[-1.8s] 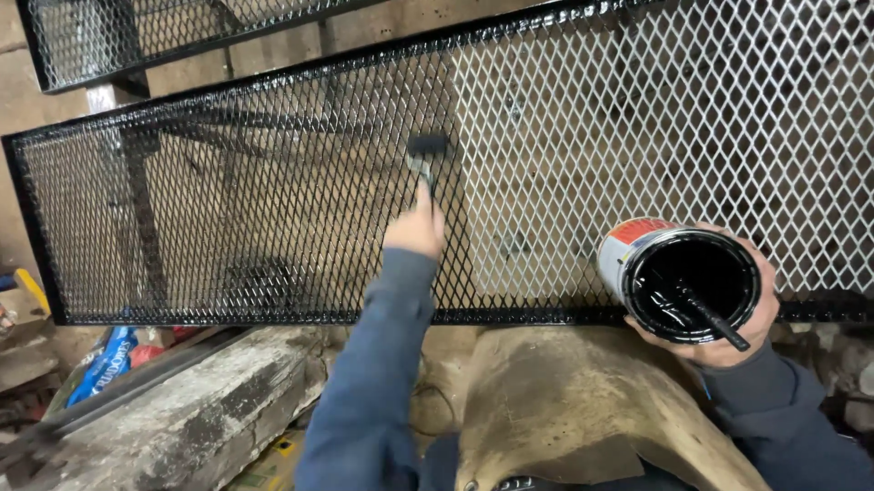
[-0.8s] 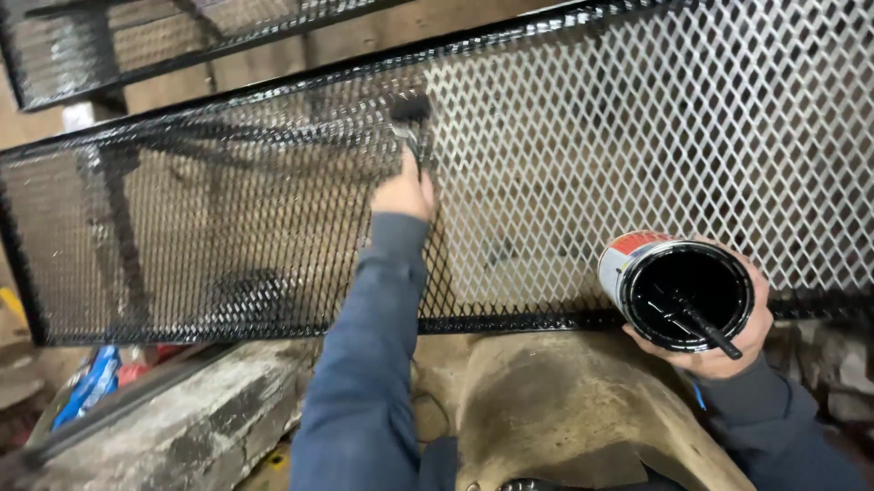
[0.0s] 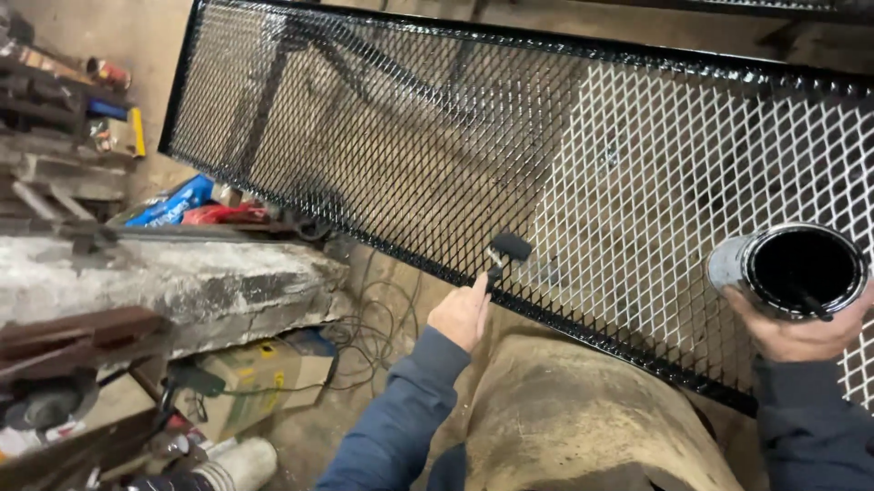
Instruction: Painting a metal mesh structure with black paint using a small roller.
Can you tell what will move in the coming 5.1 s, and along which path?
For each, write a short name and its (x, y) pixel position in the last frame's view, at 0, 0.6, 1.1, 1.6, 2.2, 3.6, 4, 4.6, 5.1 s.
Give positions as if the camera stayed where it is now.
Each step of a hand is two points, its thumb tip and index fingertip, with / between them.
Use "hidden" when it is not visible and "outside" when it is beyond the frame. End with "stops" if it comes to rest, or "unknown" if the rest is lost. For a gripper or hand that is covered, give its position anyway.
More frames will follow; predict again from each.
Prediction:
small paint roller: (496, 269) (573, 264) (680, 285) (695, 280) (689, 275) stops
can of black paint: (795, 271) (724, 284) (711, 278) stops
thin black paintbrush: (811, 303) (730, 306) (764, 311) (783, 317) (776, 316) stops
left hand: (489, 298)/(485, 274) (540, 291)/(553, 269) (634, 306)/(657, 285) (646, 295)/(683, 279) (643, 289)/(680, 272) stops
right hand: (730, 291)/(829, 259) (689, 327)/(800, 280) (742, 310)/(760, 299) (773, 324)/(794, 315) (771, 326)/(794, 318) (766, 333)/(786, 325) (768, 339)/(792, 331) (769, 336)/(790, 329) (763, 331)/(784, 324)

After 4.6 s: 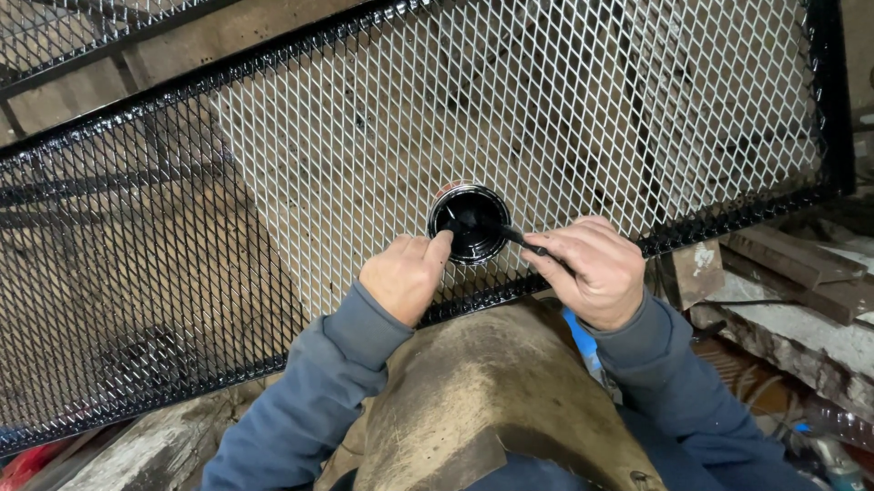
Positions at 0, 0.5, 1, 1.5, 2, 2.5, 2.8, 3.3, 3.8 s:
small paint roller: (453, 226) (451, 228) (454, 226) (453, 229) (452, 227) (449, 226) (452, 229) (456, 225) (459, 261)
thin black paintbrush: (522, 240) (513, 238) (506, 243) (506, 242) (493, 263) (490, 248) (484, 262) (503, 267) (580, 252)
left hand: (430, 257)/(442, 229) (430, 262)/(444, 231) (429, 258)/(443, 228) (430, 260)/(443, 231) (430, 262)/(443, 231) (426, 261)/(440, 229) (430, 266)/(444, 232) (435, 260)/(448, 228) (434, 306)/(443, 277)
right hand: (525, 252)/(532, 237) (519, 251)/(526, 236) (516, 253)/(523, 240) (513, 252)/(521, 238) (507, 270)/(515, 253) (512, 256)/(520, 242) (512, 267)/(520, 251) (519, 267)/(527, 252) (546, 233)/(552, 216)

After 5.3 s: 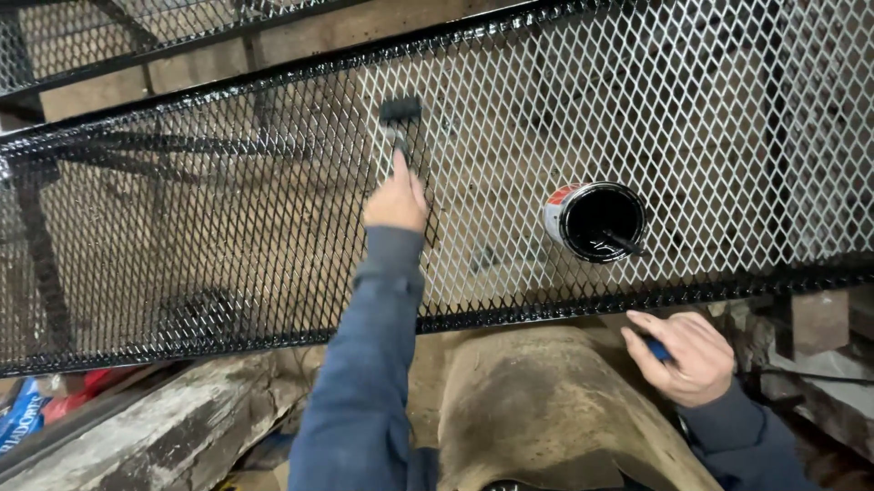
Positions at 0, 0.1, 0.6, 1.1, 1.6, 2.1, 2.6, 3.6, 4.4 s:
small paint roller: (397, 136) (394, 114) (376, 158) (392, 207) (354, 135) (337, 122) (409, 297) (411, 273) (439, 315)
left hand: (414, 178)/(396, 156) (409, 162)/(391, 137) (391, 198)/(373, 175) (407, 237)/(389, 214) (370, 175)/(351, 151) (361, 160)/(341, 140) (421, 333)/(405, 309) (413, 321)/(404, 292) (434, 361)/(429, 326)
right hand: (627, 326)/(636, 310) (627, 326)/(636, 308) (631, 324)/(637, 303) (632, 325)/(639, 301) (640, 322)/(647, 299) (639, 320)/(645, 303) (629, 319)/(638, 306) (620, 322)/(628, 308) (614, 297)/(677, 239)

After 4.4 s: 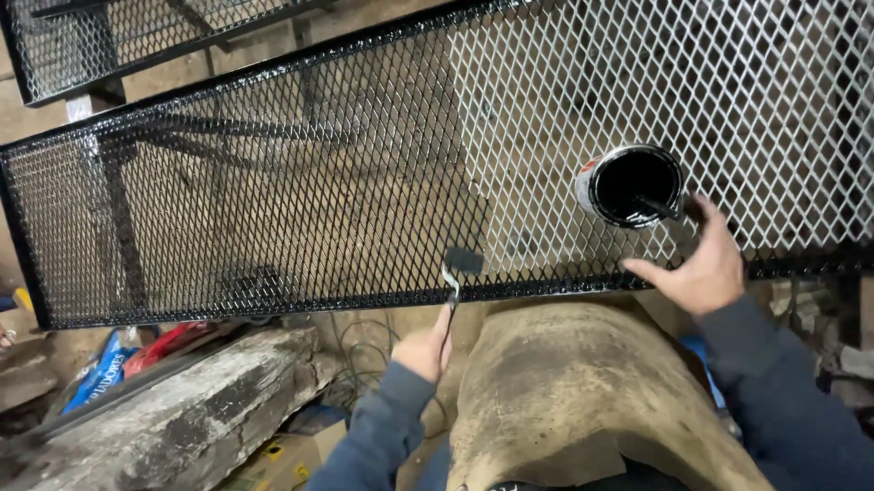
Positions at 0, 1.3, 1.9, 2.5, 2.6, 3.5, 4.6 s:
small paint roller: (453, 289) (470, 317) (492, 307) (468, 241) (470, 256) (447, 190) (395, 104)
can of black paint: (631, 187) (709, 248) (712, 240) (714, 239) (709, 238) (726, 245) (724, 256)
thin black paintbrush: (658, 207) (755, 268) (759, 260) (758, 260) (755, 258) (770, 270) (768, 282)
left hand: (449, 334)/(444, 300) (478, 352)/(464, 325) (501, 341)/(485, 313) (479, 277)/(461, 249) (484, 290)/(466, 263) (463, 220)/(442, 196) (416, 138)/(394, 118)
right hand: (631, 265)/(696, 202) (675, 291)/(696, 224) (679, 286)/(709, 212) (674, 278)/(723, 202) (673, 278)/(719, 202) (684, 276)/(729, 203) (682, 285)/(744, 205)

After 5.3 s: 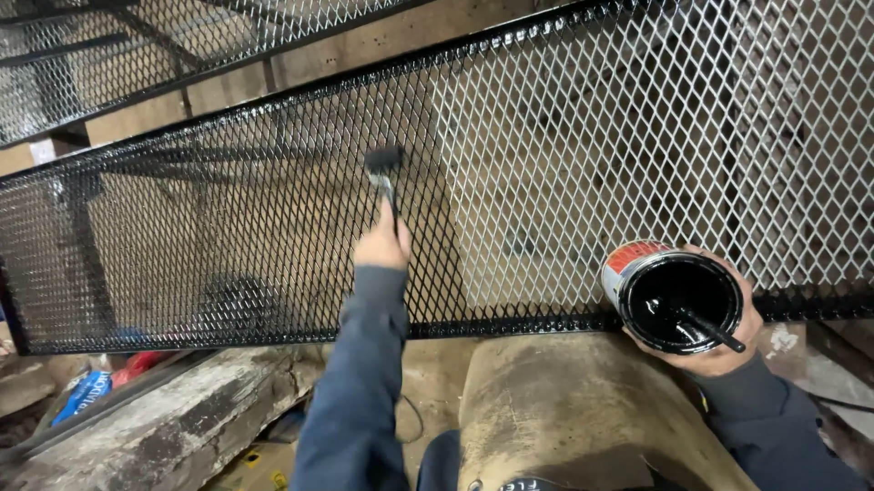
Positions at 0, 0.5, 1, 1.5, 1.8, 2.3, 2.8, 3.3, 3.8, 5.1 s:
small paint roller: (385, 187) (417, 313) (414, 238) (420, 202) (411, 80) (426, 171) (444, 160) (424, 71) (451, 236) (435, 241)
can of black paint: (675, 297) (661, 295) (663, 300) (658, 297) (675, 300) (670, 304) (678, 300) (676, 303) (670, 309) (673, 315)
thin black paintbrush: (712, 330) (699, 325) (699, 330) (692, 330) (707, 336) (703, 341) (711, 336) (707, 340) (709, 340) (714, 347)
left hand: (403, 225)/(384, 200) (423, 349)/(410, 321) (422, 285)/(408, 253) (423, 249)/(413, 216) (426, 127)/(408, 95) (421, 215)/(415, 181) (451, 198)/(438, 163) (439, 112)/(421, 86) (466, 278)/(448, 247) (428, 290)/(425, 258)
right hand: (628, 328)/(695, 255) (637, 338)/(664, 255) (623, 329)/(682, 258) (623, 325)/(679, 262) (631, 328)/(695, 265) (630, 329)/(695, 268) (631, 327)/(692, 266) (631, 328)/(699, 267) (631, 337)/(692, 273) (636, 332)/(686, 274)

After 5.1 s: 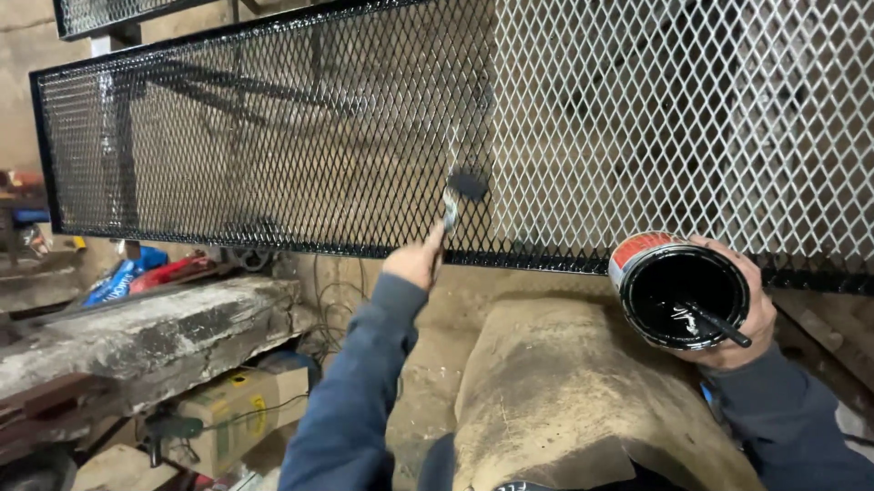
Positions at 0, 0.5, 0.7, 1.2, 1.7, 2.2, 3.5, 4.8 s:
small paint roller: (451, 210) (448, 204) (439, 251) (434, 145) (441, 212) (446, 202) (483, 277) (658, 276)
can of black paint: (680, 291) (673, 287) (670, 285) (680, 285) (684, 284) (690, 280) (699, 243) (710, 252)
thin black paintbrush: (718, 325) (713, 320) (709, 321) (718, 323) (718, 322) (723, 319) (724, 266) (765, 284)
left hand: (438, 258)/(439, 225) (451, 250)/(441, 220) (439, 294)/(431, 261) (446, 189)/(429, 162) (442, 259)/(434, 225) (440, 243)/(435, 205) (469, 316)/(468, 293) (605, 304)/(633, 278)
right hand: (640, 306)/(698, 248) (633, 310)/(689, 245) (634, 306)/(687, 245) (636, 318)/(709, 246) (637, 309)/(702, 244) (643, 313)/(728, 241) (655, 275)/(729, 219) (755, 291)/(775, 276)

